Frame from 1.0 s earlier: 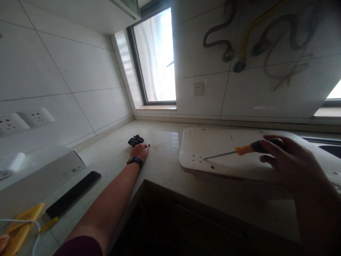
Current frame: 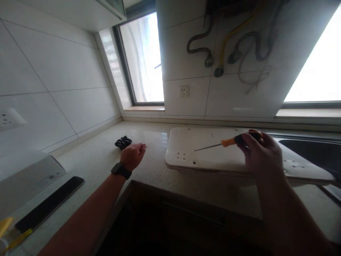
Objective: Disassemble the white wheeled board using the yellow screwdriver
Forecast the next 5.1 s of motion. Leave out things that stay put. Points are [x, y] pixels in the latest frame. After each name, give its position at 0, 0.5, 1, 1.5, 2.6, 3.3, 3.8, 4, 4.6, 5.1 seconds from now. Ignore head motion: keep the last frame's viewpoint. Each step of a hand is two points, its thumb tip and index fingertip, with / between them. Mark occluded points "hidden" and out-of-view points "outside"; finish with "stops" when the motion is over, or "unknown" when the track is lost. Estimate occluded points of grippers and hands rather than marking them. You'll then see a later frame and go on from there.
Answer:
yellow and black screwdriver: [228, 142] [329, 157] outside [321, 187] [273, 154] [253, 153] [255, 150] [254, 146] [256, 149] [251, 147]
white wheeled board: [224, 151] [224, 151] [224, 151] [211, 151] [197, 154] [203, 154] stops
small dark screw: hidden [331, 186] [331, 186] [331, 186] [331, 186] [331, 186] [255, 193] [253, 189] [256, 191] [253, 191]
left hand: [143, 146]/[143, 151] [187, 179]/[196, 172] [217, 182]/[227, 169] [200, 176]/[208, 161] [172, 167]/[179, 154] [209, 169]/[212, 160] [254, 174]/[249, 171] [256, 174]/[245, 171] [252, 176]/[250, 173] [255, 176]/[239, 171]
right hand: [243, 134]/[249, 132] outside outside outside [297, 121]/[306, 115] [252, 135]/[245, 113] [258, 128]/[251, 108] [264, 125]/[257, 106] [262, 135]/[254, 110] [254, 133]/[248, 109]

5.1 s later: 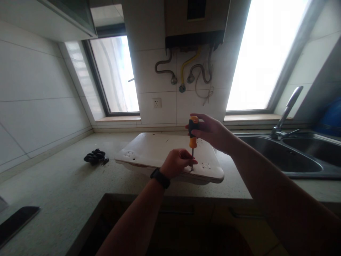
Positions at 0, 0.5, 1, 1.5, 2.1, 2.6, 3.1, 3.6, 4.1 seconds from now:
left hand: [200, 163]/[193, 162] [200, 164]/[193, 161] [198, 165]/[198, 164] [202, 163]/[193, 164] [198, 163]/[197, 160] [198, 161]/[194, 161] [198, 165]/[200, 159] [199, 164]/[196, 162] [201, 163]/[194, 161]

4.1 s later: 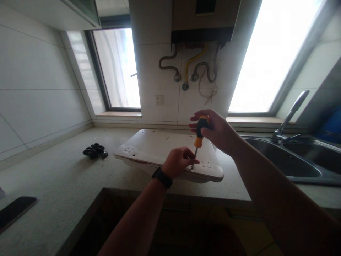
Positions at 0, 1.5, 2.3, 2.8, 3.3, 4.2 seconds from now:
small dark screw: [191, 169] [193, 167] [193, 160] [193, 157] [192, 156] [192, 161]

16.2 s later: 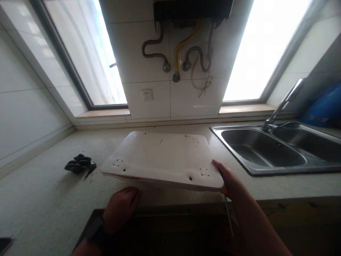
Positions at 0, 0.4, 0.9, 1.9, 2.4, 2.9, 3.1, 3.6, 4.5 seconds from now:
yellow and black screwdriver: [225, 194] [233, 210] [197, 199] [223, 195] [193, 200] [168, 198] [178, 168] [144, 150] [127, 151]
white wheeled board: [161, 159] [169, 163] [173, 161] [160, 162] [152, 164] [137, 163] [132, 164] [126, 159] [123, 157]
left hand: [140, 192]/[140, 200] [137, 176]/[140, 183] [133, 154]/[137, 158] [132, 208]/[131, 172] [112, 176]/[108, 165] [124, 186]/[140, 184] [133, 192]/[141, 195] [120, 179]/[127, 182] [121, 179]/[129, 183]
right hand: [211, 162]/[208, 166] [214, 175]/[217, 186] [186, 196]/[187, 200] [202, 173]/[206, 182] [178, 190]/[181, 200] [163, 177]/[166, 174] [185, 149]/[189, 145] [145, 130]/[154, 128] [124, 142]/[122, 132]

